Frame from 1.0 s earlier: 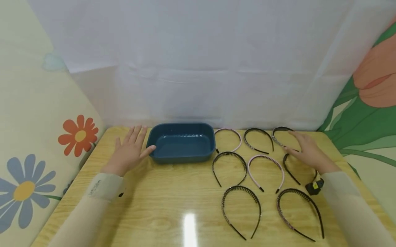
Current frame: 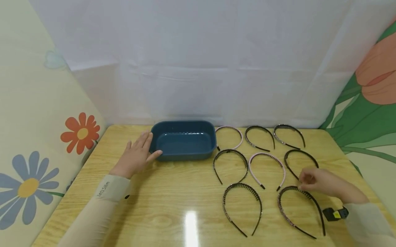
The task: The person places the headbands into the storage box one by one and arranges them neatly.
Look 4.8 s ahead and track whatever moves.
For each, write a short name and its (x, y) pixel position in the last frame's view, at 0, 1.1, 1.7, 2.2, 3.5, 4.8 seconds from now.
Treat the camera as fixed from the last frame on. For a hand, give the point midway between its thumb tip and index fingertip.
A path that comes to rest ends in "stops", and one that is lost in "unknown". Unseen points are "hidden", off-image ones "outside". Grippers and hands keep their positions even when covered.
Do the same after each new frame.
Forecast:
black toothed headband with pinkish beads: (301, 210) (301, 210) (298, 199) (292, 182) (256, 149) (227, 132)
right hand: (283, 185) (289, 190) (293, 181) (291, 169) (258, 142) (230, 126)

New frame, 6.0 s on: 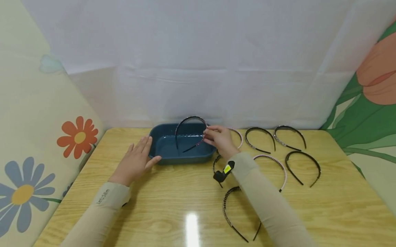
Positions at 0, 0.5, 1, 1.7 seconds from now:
black toothed headband with pinkish beads: (191, 134) (180, 137) (177, 141) (174, 145)
right hand: (193, 129) (182, 132) (177, 135) (176, 135)

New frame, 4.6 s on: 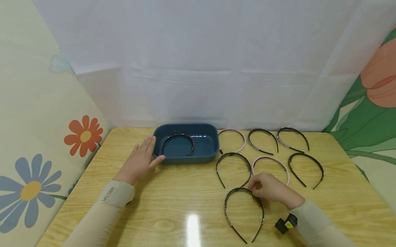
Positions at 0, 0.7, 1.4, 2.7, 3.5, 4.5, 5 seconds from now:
black toothed headband with silver beads: (244, 213) (243, 211) (237, 195) (219, 150) (205, 137) (200, 141) (200, 142)
right hand: (237, 190) (236, 187) (235, 174) (223, 142) (211, 134) (199, 136) (198, 137)

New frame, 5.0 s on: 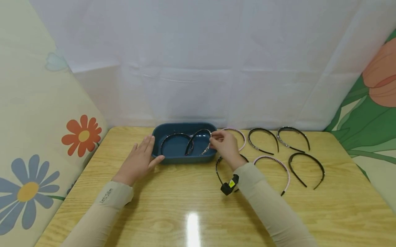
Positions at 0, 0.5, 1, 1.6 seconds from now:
right hand: (198, 137) (201, 137) (208, 146) (229, 156)

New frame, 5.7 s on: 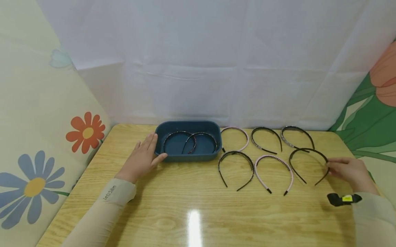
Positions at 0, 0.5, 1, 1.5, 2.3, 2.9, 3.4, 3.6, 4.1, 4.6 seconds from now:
plain black toothed headband: hidden (305, 158) (288, 156) (273, 157) (253, 151) (242, 142) (228, 138) (222, 137) (209, 133) (199, 132)

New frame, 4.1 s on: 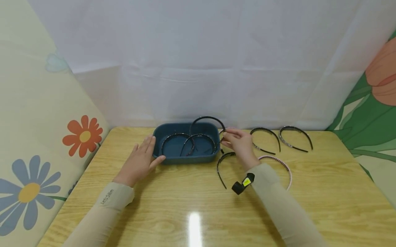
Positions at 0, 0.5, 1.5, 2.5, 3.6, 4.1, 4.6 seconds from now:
plain black toothed headband: (207, 134) (197, 134) (185, 139) (183, 143) stops
right hand: (211, 132) (199, 130) (184, 135) (183, 137) (217, 149) (239, 148) (256, 148)

